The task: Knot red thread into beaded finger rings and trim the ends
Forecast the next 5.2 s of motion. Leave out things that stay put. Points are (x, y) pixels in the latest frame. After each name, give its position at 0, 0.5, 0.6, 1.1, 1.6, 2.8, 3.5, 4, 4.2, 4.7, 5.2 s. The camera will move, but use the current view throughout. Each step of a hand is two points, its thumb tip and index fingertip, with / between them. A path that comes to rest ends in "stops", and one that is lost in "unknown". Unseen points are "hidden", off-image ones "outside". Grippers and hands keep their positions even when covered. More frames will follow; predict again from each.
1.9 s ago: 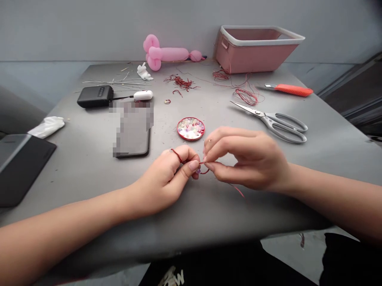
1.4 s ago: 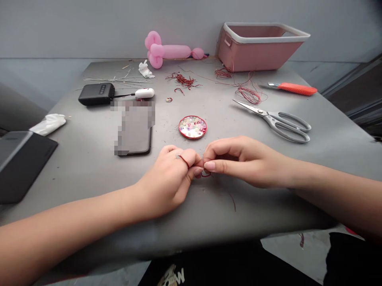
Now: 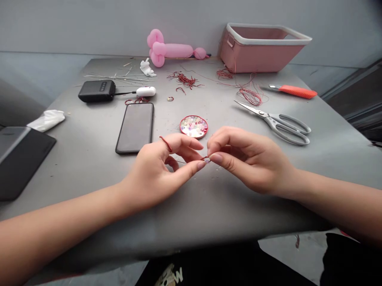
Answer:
red thread ring with purple bead: (206, 160) (206, 166) (207, 169) (208, 168) (208, 168) (208, 171) (208, 173) (208, 177) (210, 175) (207, 169) (214, 176)
left hand: (204, 165)/(201, 155) (202, 167)/(202, 174) (204, 170)/(204, 177) (203, 169)/(205, 177) (201, 173)/(205, 183) (202, 171)/(201, 176) (202, 172)/(200, 181) (201, 179)/(203, 184) (200, 175)/(203, 183) (202, 166)/(199, 169) (208, 171)/(198, 192)
right hand: (211, 157)/(213, 163) (216, 163)/(212, 177) (217, 168)/(217, 186) (214, 169)/(222, 186) (216, 166)/(220, 179) (216, 171)/(213, 174) (212, 177)/(213, 177) (212, 175)/(209, 180) (213, 172)/(210, 181) (206, 171)/(206, 173) (220, 169)/(218, 182)

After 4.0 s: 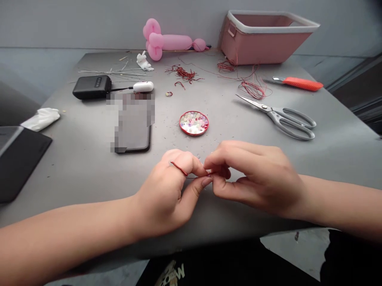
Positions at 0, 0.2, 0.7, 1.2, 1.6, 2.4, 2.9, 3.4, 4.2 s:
red thread ring with purple bead: (209, 175) (211, 173) (209, 167) (215, 175) (216, 172) (209, 181) (212, 177) stops
left hand: (202, 177)/(204, 182) (201, 173)/(204, 182) (203, 163)/(200, 167) (209, 169)/(199, 192) (205, 172)/(202, 192) (202, 180)/(196, 201) (197, 168)/(200, 174) (194, 172)/(197, 184) (198, 172)/(194, 187)
right hand: (213, 173)/(211, 178) (214, 170)/(211, 179) (207, 169)/(207, 171) (222, 167)/(220, 180) (217, 157)/(216, 166) (219, 180)/(223, 195) (214, 180)/(219, 182) (217, 172)/(220, 181) (215, 175)/(212, 182)

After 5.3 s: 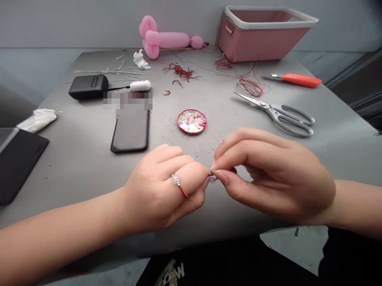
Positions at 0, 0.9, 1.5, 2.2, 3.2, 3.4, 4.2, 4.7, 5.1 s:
red thread ring with purple bead: (212, 176) (208, 182) (211, 180) (210, 171) (212, 172) (214, 172) (216, 173) (219, 179) (219, 184)
left hand: (199, 175)/(196, 189) (201, 177)/(196, 197) (198, 175)/(200, 182) (197, 173)/(196, 184) (197, 167)/(203, 186) (203, 163)/(209, 190) (204, 165)/(208, 195) (214, 170)/(211, 199) (217, 178)/(202, 205)
right hand: (215, 171)/(220, 182) (229, 199)/(234, 215) (213, 187)/(219, 189) (215, 172)/(214, 180) (215, 169)/(214, 179) (215, 177)/(213, 170) (219, 169)/(210, 178) (223, 170)/(212, 185) (221, 172)/(217, 193)

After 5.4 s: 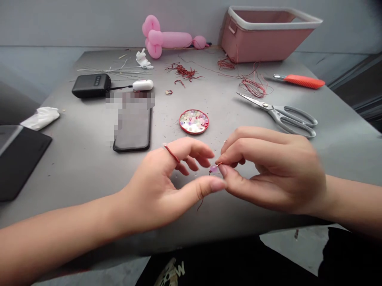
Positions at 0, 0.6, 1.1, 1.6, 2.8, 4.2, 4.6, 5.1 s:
red thread ring with purple bead: (215, 168) (208, 164) (207, 161) (209, 144) (200, 143) (207, 168) (204, 165) (208, 161)
silver scissors: (279, 114) (279, 114) (279, 114) (279, 114) (248, 128) (242, 166) (240, 165) (246, 160)
left hand: (217, 176)/(215, 169) (216, 165)/(213, 156) (220, 164)/(208, 159) (225, 151)/(203, 145) (212, 146)/(203, 144) (202, 175)/(214, 173) (204, 172)/(214, 169) (210, 162)/(213, 166)
right hand: (225, 164)/(227, 177) (215, 165)/(223, 176) (208, 165)/(213, 168) (253, 123)/(243, 130) (242, 156)/(261, 135) (264, 156)/(268, 164) (265, 166)/(264, 165) (255, 151)/(263, 155)

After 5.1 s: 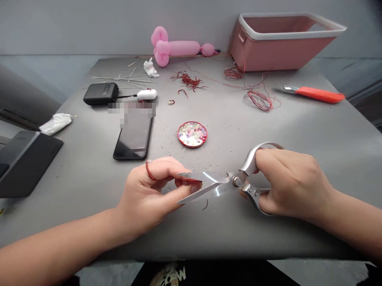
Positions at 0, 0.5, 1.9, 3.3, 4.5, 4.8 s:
red thread ring with purple bead: (194, 184) (193, 187) (195, 200) (195, 181) (194, 170) (199, 178)
silver scissors: (238, 182) (233, 184) (236, 192) (260, 145) (284, 129) (281, 132)
left hand: (197, 184)/(196, 192) (189, 195)/(196, 194) (194, 202)/(186, 217) (202, 190)/(208, 175) (199, 174)/(197, 166) (202, 182)/(202, 174)
right hand: (249, 172)/(256, 179) (250, 174)/(257, 185) (250, 174)/(265, 191) (233, 162)/(258, 177) (292, 143)/(309, 138) (283, 140)/(274, 139)

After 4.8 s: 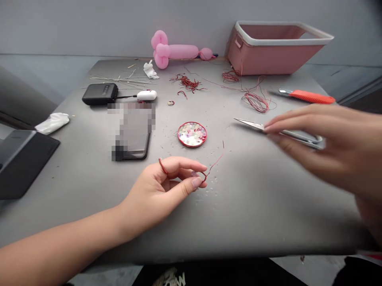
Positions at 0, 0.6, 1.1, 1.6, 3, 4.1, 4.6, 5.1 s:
red thread ring with purple bead: (201, 176) (204, 176) (202, 184) (208, 193) (215, 205) (209, 195) (217, 212) (214, 204)
left hand: (204, 180)/(204, 172) (203, 183)/(205, 179) (199, 192)/(205, 198) (202, 199)/(212, 203) (203, 202)/(206, 213) (206, 188)/(203, 206) (214, 208)/(210, 225) (213, 200)/(204, 214)
right hand: (282, 138)/(273, 138) (215, 177)/(211, 184) (215, 191)/(209, 196) (221, 198)/(211, 196) (217, 206)/(220, 214) (206, 198)/(208, 193) (227, 209)/(230, 220) (223, 193)/(231, 209)

